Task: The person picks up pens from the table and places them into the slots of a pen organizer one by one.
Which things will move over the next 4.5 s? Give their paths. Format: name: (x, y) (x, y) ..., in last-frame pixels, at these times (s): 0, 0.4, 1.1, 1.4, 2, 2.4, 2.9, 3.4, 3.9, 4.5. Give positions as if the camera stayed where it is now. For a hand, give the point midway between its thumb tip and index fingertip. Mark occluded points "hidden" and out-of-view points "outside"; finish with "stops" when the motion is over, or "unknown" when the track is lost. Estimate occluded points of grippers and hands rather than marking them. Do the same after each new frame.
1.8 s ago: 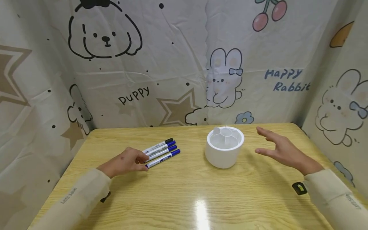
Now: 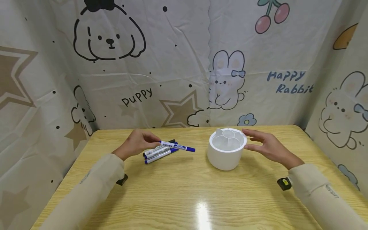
white marker with blue cap: (177, 146) (185, 138) (198, 130) (201, 130) (208, 133) (211, 129) stops
left hand: (161, 143) (167, 133) (182, 123) (190, 123) (202, 123) (191, 126) (177, 133) (160, 142) (151, 148) (149, 150)

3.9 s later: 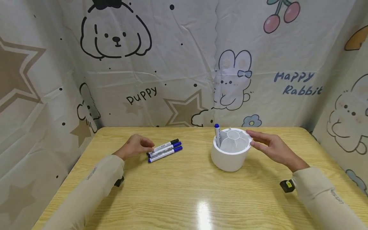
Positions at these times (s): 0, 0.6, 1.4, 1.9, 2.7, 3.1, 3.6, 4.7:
white marker with black cap: (163, 146) (164, 146) (162, 147) (163, 134) (180, 128) (189, 129) (199, 131) (213, 134)
left hand: (155, 147) (152, 149) (150, 147) (150, 132) (163, 125) (171, 125) (182, 124) (205, 122)

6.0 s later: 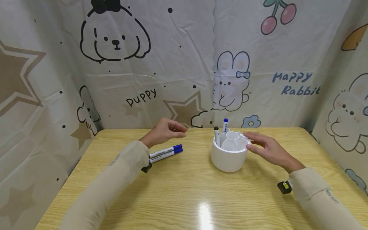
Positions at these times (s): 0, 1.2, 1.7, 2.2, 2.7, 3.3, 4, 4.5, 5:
white marker with blue cap: (166, 151) (166, 151) (166, 151) (164, 150) (164, 151) (163, 146) (162, 141) (170, 135) (176, 135)
left hand: (186, 133) (159, 147) (155, 150) (152, 153) (152, 154) (150, 145) (150, 134) (155, 129) (160, 126)

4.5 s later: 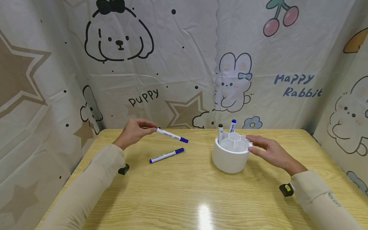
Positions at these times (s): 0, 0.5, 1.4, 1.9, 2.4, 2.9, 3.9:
white marker with blue cap: (172, 135) (179, 134) (199, 131) (208, 134) (217, 137) (226, 140) (226, 140)
left hand: (157, 129) (163, 126) (182, 120) (192, 122) (205, 125) (211, 127) (181, 139)

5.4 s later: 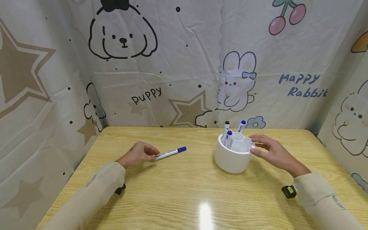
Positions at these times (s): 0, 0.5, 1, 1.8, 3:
white marker with blue cap: (170, 154) (169, 154) (171, 150) (174, 141) (193, 135)
left hand: (159, 155) (156, 157) (156, 150) (164, 130) (179, 121)

